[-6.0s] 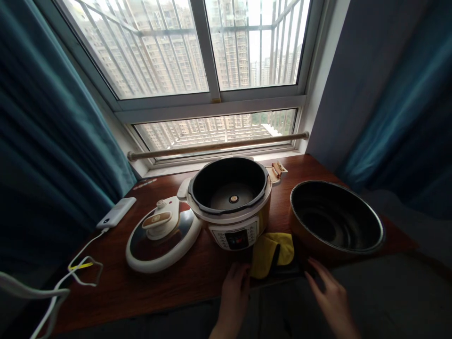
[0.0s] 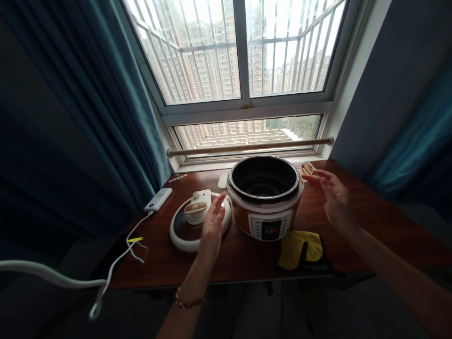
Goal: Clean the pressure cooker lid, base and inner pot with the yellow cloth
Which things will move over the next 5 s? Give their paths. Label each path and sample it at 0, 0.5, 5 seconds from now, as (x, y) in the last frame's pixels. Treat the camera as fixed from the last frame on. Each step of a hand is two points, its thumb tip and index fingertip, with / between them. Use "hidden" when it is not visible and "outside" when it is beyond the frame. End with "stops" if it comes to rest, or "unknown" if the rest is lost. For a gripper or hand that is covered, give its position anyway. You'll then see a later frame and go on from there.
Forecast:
yellow cloth with dark trim: (302, 250) (305, 250) (330, 242)
left hand: (225, 207)/(224, 195) (299, 287)/(296, 258) unknown
right hand: (325, 179)/(316, 173) (301, 261)/(297, 246) unknown

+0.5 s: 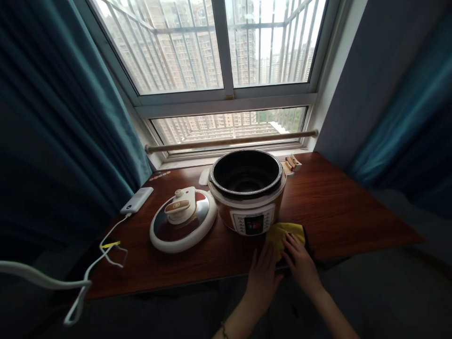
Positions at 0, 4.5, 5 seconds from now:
yellow cloth with dark trim: (287, 242) (312, 232) (312, 232)

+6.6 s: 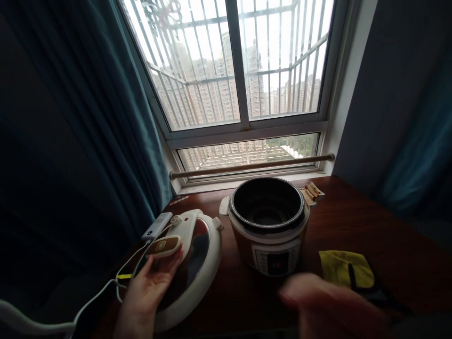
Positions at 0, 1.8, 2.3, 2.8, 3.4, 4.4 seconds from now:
white-rimmed pressure cooker lid: (177, 266) (261, 193) (264, 192) (266, 194) (266, 198) (268, 200)
left hand: (154, 253)/(168, 245) (239, 159)/(247, 164) (252, 159)/(258, 166) (255, 162)/(260, 168) (252, 171)/(256, 173) (270, 189)/(271, 170)

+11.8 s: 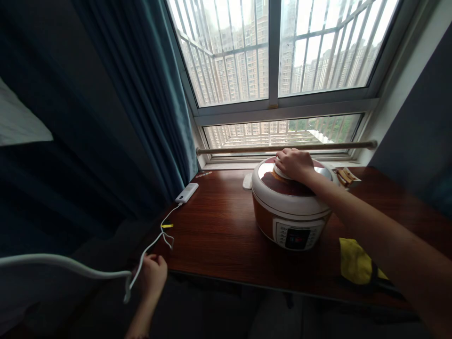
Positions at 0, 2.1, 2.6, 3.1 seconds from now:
left hand: (171, 262)/(166, 258) (259, 169)/(261, 162) unknown
right hand: (275, 160)/(280, 159) (336, 166)/(324, 170) stops

